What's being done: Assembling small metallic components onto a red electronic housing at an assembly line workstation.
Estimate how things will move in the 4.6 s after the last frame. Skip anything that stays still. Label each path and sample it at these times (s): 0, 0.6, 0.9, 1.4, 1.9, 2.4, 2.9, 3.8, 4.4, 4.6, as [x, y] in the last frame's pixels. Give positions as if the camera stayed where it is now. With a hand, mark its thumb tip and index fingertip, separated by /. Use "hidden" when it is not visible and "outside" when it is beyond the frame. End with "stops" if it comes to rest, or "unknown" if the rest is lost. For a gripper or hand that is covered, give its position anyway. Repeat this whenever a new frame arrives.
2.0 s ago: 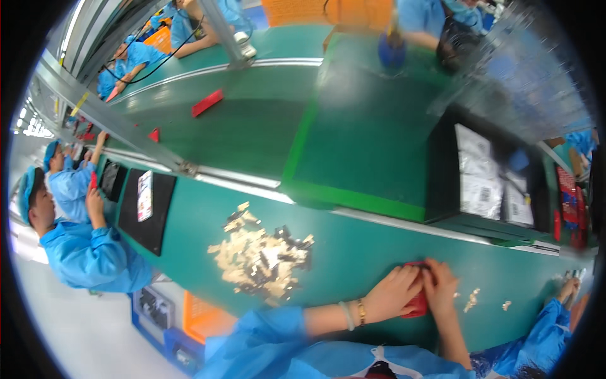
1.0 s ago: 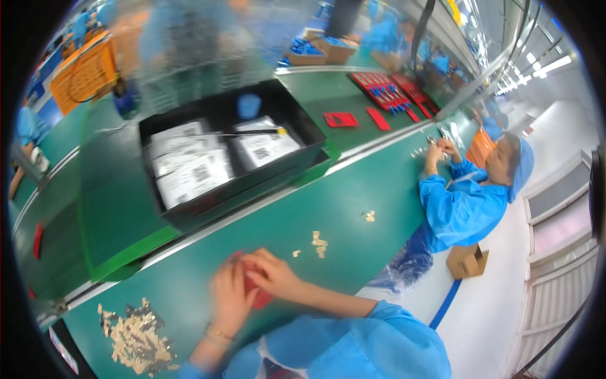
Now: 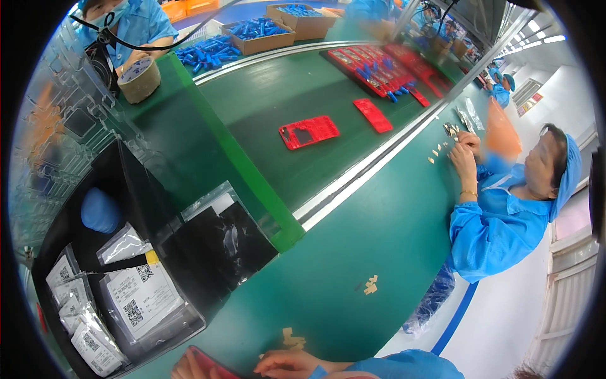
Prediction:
red phone housing: [214, 366] [220, 369] [220, 371] [219, 370] [224, 376] [226, 376] hidden hidden hidden hidden
right hand: [266, 372]/[253, 370] [269, 375]/[260, 373] [272, 374]/[266, 373] [268, 374]/[259, 373] [269, 376]/[259, 375] [269, 377]/[260, 376] [269, 376]/[259, 376] outside/[246, 376] outside/[243, 377] outside/[241, 378]

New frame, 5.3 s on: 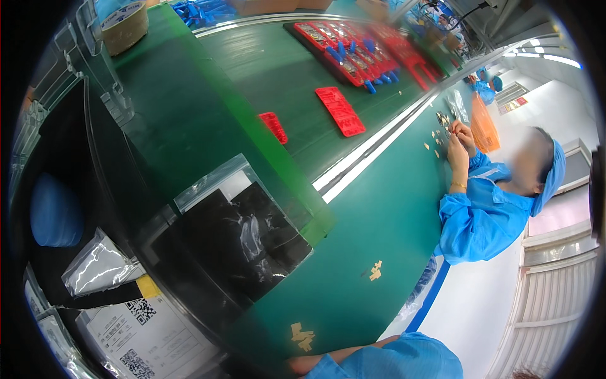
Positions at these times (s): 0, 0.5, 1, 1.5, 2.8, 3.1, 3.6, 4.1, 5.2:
red phone housing: hidden outside outside [380, 276] [372, 110] [331, 114] stops
left hand: [221, 371]/[196, 358] outside/[201, 376] outside [252, 377]/[219, 353] [244, 373]/[220, 357] [247, 372]/[221, 354] [243, 370]/[217, 349] [233, 367]/[212, 348] [232, 366]/[223, 347]

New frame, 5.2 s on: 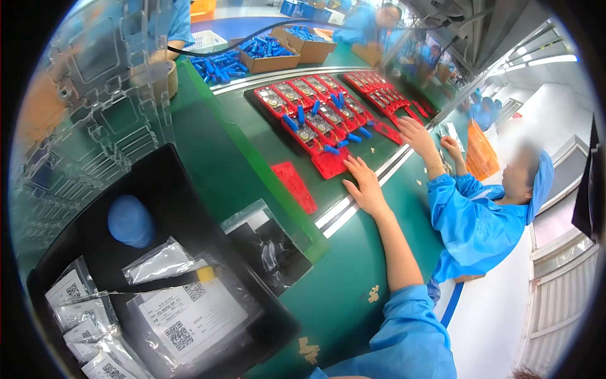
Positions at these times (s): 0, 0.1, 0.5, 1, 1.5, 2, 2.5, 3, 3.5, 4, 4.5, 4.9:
left hand: outside/[236, 367] outside/[239, 373] outside/[236, 366] outside outside unknown
right hand: [344, 183]/[347, 158] [345, 183]/[345, 162] [352, 177]/[360, 154] [349, 220]/[353, 194] outside [295, 369]/[277, 358] outside outside/[232, 368] [136, 339]/[126, 321] [242, 329]/[226, 323] [370, 211]/[367, 201] [369, 169]/[370, 157]

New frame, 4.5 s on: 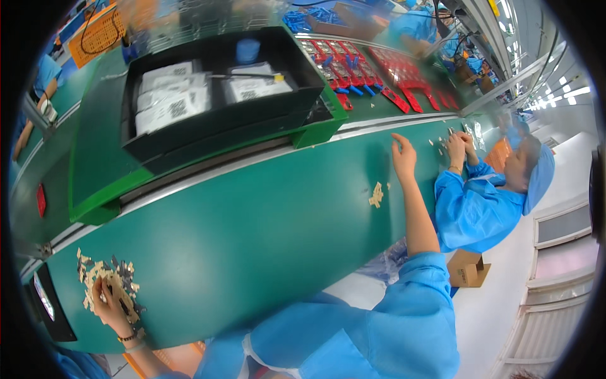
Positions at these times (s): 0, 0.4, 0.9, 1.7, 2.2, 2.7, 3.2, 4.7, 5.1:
red phone housing: [413, 100] [413, 100] [408, 100] [265, 241] [239, 250] stops
small black adhesive strip: hidden hidden hidden [225, 229] [219, 248] [217, 241] [232, 260] hidden hidden
left hand: [102, 283]/[100, 278] [106, 295]/[99, 286] [158, 262]/[162, 262] [219, 233]/[219, 228] [223, 249]/[224, 245] [214, 244]/[216, 241] [234, 266]/[229, 264] [212, 243]/[210, 231] [208, 247]/[203, 231]
right hand: [393, 143]/[392, 136] [401, 121]/[404, 112] [414, 114]/[418, 106] [295, 262]/[291, 259] [227, 252]/[222, 239] [222, 241]/[218, 235] [288, 209]/[282, 203] [457, 261]/[464, 240] [304, 245]/[303, 215]

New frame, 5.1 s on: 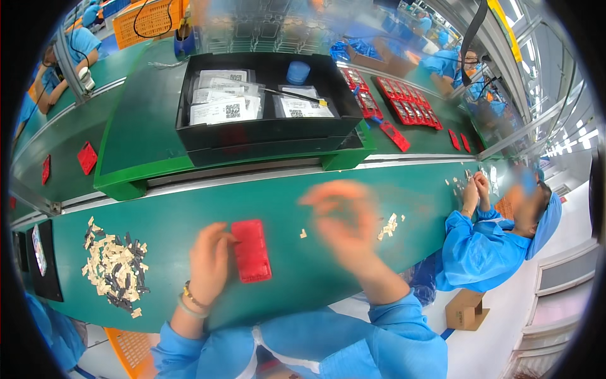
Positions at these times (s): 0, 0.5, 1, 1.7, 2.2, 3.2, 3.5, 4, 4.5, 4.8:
red phone housing: [251, 251] [251, 251] [260, 237] [260, 238] [259, 239] [259, 243] [263, 253] [66, 193] [61, 190] [59, 188]
red phone housing: [394, 135] [394, 135] [394, 135] [394, 135] [394, 135] [394, 135] [394, 135] [394, 135] [394, 135] [192, 158]
small black adhesive strip: hidden hidden [266, 216] [252, 212] [251, 215] hidden hidden hidden hidden hidden
left hand: [224, 241]/[223, 225] [218, 239]/[213, 220] [270, 264]/[265, 239] [274, 265]/[266, 236] [271, 263]/[260, 232] [262, 229]/[256, 217] [269, 254]/[262, 231] [75, 210]/[68, 188] [125, 255]/[118, 250] [112, 248]/[112, 247]
right hand: [315, 246]/[319, 219] [249, 240]/[252, 235] [270, 210]/[270, 213] [256, 207]/[258, 210] [255, 211]/[257, 212] [281, 267]/[277, 255] [277, 277]/[272, 267] [356, 189]/[357, 179] [328, 181]/[322, 178] [213, 175]/[201, 162]

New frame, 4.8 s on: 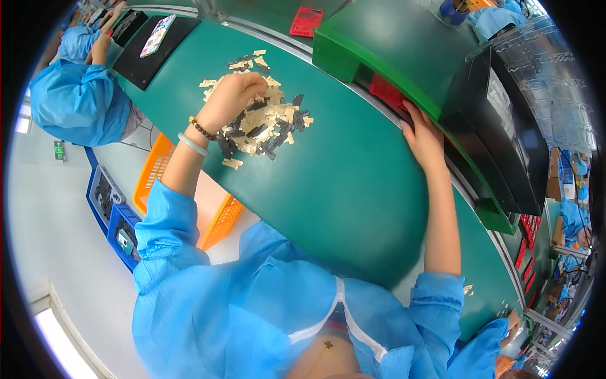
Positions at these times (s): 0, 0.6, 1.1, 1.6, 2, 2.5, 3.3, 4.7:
red phone housing: [390, 94] [384, 199] [392, 202] [392, 202] [392, 202] [392, 202] [392, 202] hidden
small black adhesive strip: hidden hidden [353, 125] [412, 182] [404, 207] [414, 224] [402, 171] [388, 172]
left hand: [263, 89]/[262, 87] [278, 116]/[280, 112] [344, 121]/[343, 118] [401, 185]/[400, 181] [398, 212]/[402, 207] [400, 227]/[414, 223] [377, 171]/[389, 160] unknown
right hand: [409, 128]/[410, 109] [360, 224]/[366, 210] [356, 139]/[359, 120] [414, 185]/[423, 182] [404, 217]/[409, 210] [413, 229]/[422, 219] [401, 179]/[405, 178] [393, 174]/[393, 177]

